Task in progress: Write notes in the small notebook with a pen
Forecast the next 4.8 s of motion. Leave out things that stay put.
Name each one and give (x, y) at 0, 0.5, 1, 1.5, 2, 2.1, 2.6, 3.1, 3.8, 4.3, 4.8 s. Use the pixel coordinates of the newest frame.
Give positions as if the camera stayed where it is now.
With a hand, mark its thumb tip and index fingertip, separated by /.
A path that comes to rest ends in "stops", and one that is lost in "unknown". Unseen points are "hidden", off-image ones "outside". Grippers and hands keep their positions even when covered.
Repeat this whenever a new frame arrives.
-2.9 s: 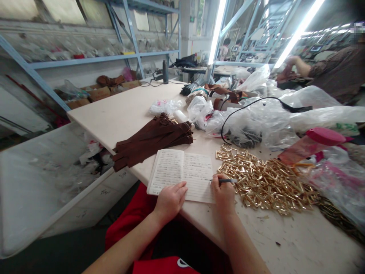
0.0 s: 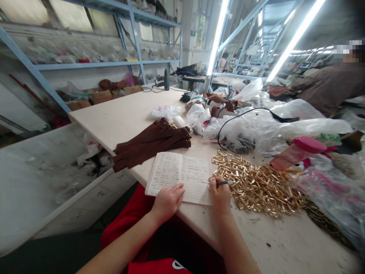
dark slim pen: (221, 183) (232, 201) (218, 210) (206, 219) (201, 218) (205, 216) (206, 217) (216, 229) (213, 246) (186, 182) (172, 182)
left hand: (182, 196)/(185, 192) (186, 194)/(192, 184) (192, 211)/(196, 184) (192, 228)/(200, 199) (193, 222)/(196, 194) (193, 214)/(194, 195) (193, 211)/(191, 214) (201, 223)/(199, 224) (188, 230)/(192, 226) (142, 200)/(145, 197) (157, 194)/(158, 188)
right hand: (213, 179)/(212, 183) (221, 194)/(220, 195) (213, 202)/(210, 208) (204, 212)/(204, 222) (196, 211)/(199, 222) (197, 209)/(201, 220) (206, 207)/(196, 215) (212, 217)/(205, 225) (213, 236)/(206, 239) (182, 197)/(180, 181) (170, 193)/(168, 178)

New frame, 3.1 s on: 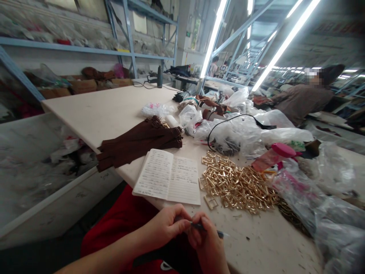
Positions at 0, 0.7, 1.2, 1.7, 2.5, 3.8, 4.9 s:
dark slim pen: (206, 229) (204, 246) (178, 184) (164, 184) (199, 188) (245, 192) (198, 186)
left hand: (193, 224)/(190, 225) (180, 232)/(183, 227) (131, 203)/(134, 199) (148, 196)/(149, 189) (170, 204)/(173, 207) (180, 211)/(183, 202) (179, 198)/(184, 194)
right hand: (203, 217)/(196, 226) (204, 236)/(196, 240) (173, 199)/(173, 183) (161, 195)/(160, 179) (194, 184)/(194, 180) (237, 188)/(230, 187) (193, 184)/(192, 185)

